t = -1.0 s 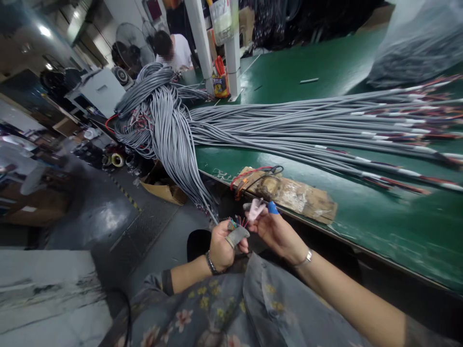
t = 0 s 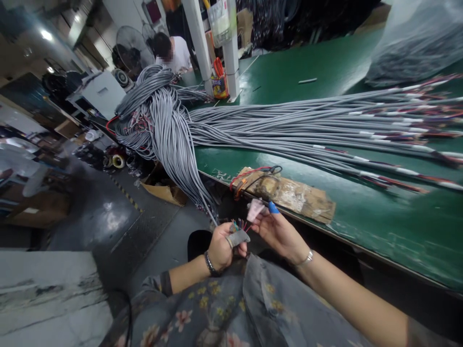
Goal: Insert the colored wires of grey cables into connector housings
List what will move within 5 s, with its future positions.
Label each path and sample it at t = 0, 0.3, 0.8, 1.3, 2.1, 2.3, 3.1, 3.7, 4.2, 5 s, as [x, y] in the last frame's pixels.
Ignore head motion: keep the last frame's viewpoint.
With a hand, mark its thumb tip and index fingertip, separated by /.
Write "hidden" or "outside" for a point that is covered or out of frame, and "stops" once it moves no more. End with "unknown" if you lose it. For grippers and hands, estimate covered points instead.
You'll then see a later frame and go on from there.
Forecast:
grey cable with colored wire ends: hidden hidden hidden hidden hidden hidden hidden hidden [239, 157] [212, 151]
left hand: [248, 230]/[244, 237] [246, 230]/[239, 223] [233, 169]/[240, 156] [235, 164]/[233, 158] [243, 163]/[237, 153] [240, 169]/[238, 154] [247, 165]/[247, 152] [269, 157]/[272, 154] [280, 164]/[285, 161] [268, 154]/[264, 157]
right hand: [266, 203]/[257, 211] [268, 215]/[264, 223] [319, 165]/[320, 173] [312, 173]/[308, 178] [313, 170]/[305, 178] [311, 171]/[303, 179] [312, 172]/[303, 177] [342, 152]/[337, 149] unknown

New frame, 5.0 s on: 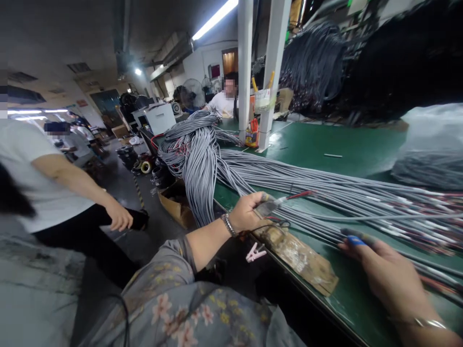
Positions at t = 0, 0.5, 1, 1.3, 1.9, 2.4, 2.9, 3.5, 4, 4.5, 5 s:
grey cable with colored wire ends: [235, 188] [211, 207] [213, 220] [212, 218] [213, 222] [212, 225] [216, 227] [216, 219] stops
left hand: [280, 207]/[278, 208] [243, 239]/[238, 240] [240, 274]/[237, 274] [234, 259]/[232, 269] [237, 275]/[234, 280] [240, 280]/[238, 281] [242, 290]/[241, 292] [246, 268]/[239, 281] [244, 269]/[237, 280] [243, 265]/[239, 275] [242, 265]/[234, 277]

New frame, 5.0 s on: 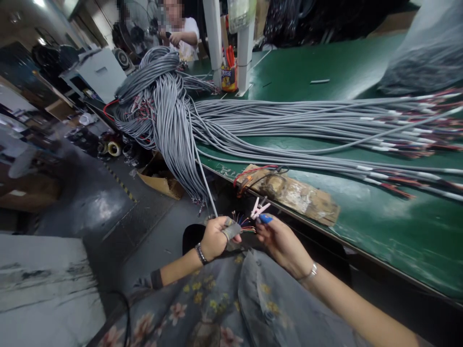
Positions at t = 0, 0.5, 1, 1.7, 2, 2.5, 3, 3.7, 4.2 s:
grey cable with colored wire ends: [206, 186] [208, 175] [208, 174] [207, 180] stops
left hand: [245, 224]/[238, 237] [250, 229]/[241, 233] [255, 225]/[245, 228] [257, 235]/[243, 242] [258, 227]/[246, 236] [256, 228]/[244, 235] [256, 226]/[246, 237] [252, 227]/[243, 239] [253, 223]/[244, 231]
right hand: [259, 214]/[262, 225] [265, 202]/[248, 209] [268, 197]/[251, 202] [267, 202]/[254, 208] [270, 200]/[253, 210] [268, 196]/[253, 204] [266, 199]/[252, 208] [270, 199]/[252, 208] [256, 221]/[247, 219]

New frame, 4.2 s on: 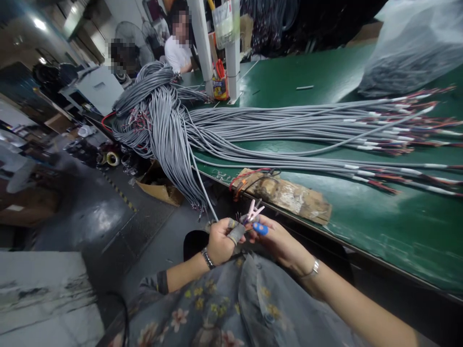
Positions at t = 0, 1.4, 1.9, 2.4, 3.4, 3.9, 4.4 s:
right hand: [252, 224]/[244, 223] [241, 223]/[244, 227] [262, 206]/[249, 218] [262, 201]/[242, 206] [261, 200]/[242, 206] [263, 203]/[248, 207] [263, 200]/[246, 211]

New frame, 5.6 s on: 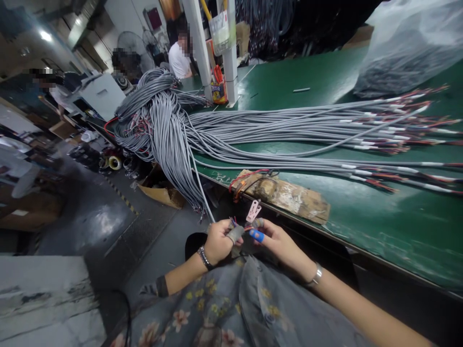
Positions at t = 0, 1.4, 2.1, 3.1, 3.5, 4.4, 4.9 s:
left hand: [246, 227]/[242, 237] [246, 228]/[241, 238] [244, 229]/[243, 236] [252, 233]/[246, 242] [255, 224]/[249, 236] [249, 231]/[246, 239] [251, 224]/[246, 234]
right hand: [247, 231]/[247, 230] [239, 223]/[240, 226] [264, 208]/[252, 218] [264, 202]/[249, 211] [263, 205]/[248, 215] [262, 204]/[249, 208] [257, 205]/[246, 208]

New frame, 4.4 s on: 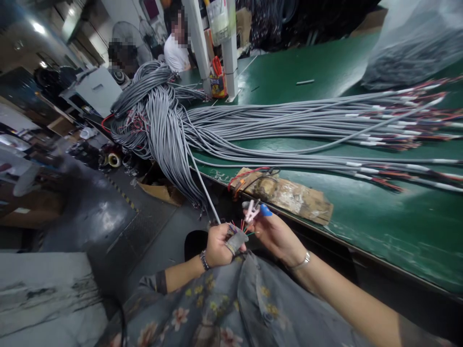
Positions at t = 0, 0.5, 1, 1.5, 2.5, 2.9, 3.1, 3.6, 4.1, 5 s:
left hand: [248, 233]/[245, 239] [250, 225]/[245, 234] [245, 232]/[240, 240] [252, 236]/[242, 245] [245, 229]/[241, 242] [251, 234]/[242, 244] [247, 232]/[240, 242] [249, 233]/[240, 240] [248, 231]/[240, 239] [244, 227]/[235, 235]
right hand: [262, 205]/[248, 208] [256, 205]/[245, 208] [261, 218]/[244, 220] [244, 231]/[244, 230] [244, 229]/[245, 230] [243, 227]/[244, 230] [243, 227]/[245, 228] [245, 225]/[245, 226] [246, 228]/[246, 231] [241, 226]/[245, 229]

